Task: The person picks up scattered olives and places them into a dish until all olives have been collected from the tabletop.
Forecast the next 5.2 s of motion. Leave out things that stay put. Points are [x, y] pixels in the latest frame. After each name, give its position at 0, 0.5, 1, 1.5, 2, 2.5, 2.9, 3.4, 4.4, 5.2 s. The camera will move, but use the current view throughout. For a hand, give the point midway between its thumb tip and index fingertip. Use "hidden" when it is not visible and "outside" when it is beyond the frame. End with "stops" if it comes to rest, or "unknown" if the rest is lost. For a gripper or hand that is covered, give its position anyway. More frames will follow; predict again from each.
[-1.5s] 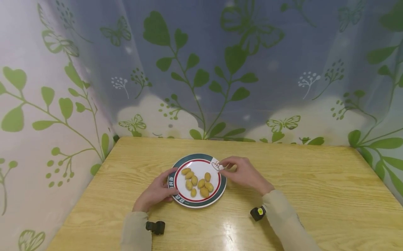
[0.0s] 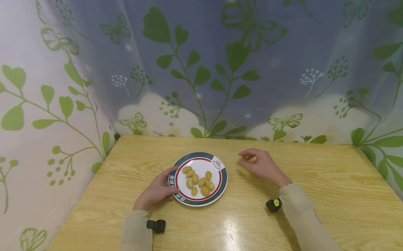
yellow-green olive: [241, 160] [241, 160] [241, 159] [241, 160] [241, 161] [242, 162] [242, 162] [241, 164] [233, 167] [225, 172]
right hand: [237, 158] [240, 156] [240, 157] [239, 158] [239, 160] [239, 160] [239, 161] [239, 162] [231, 166] [223, 170]

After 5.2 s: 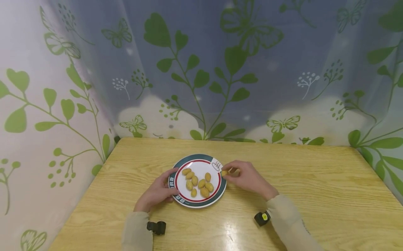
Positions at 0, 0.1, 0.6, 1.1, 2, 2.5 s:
yellow-green olive: [224, 173] [224, 174] [221, 175] [218, 177] [215, 179] [215, 179]

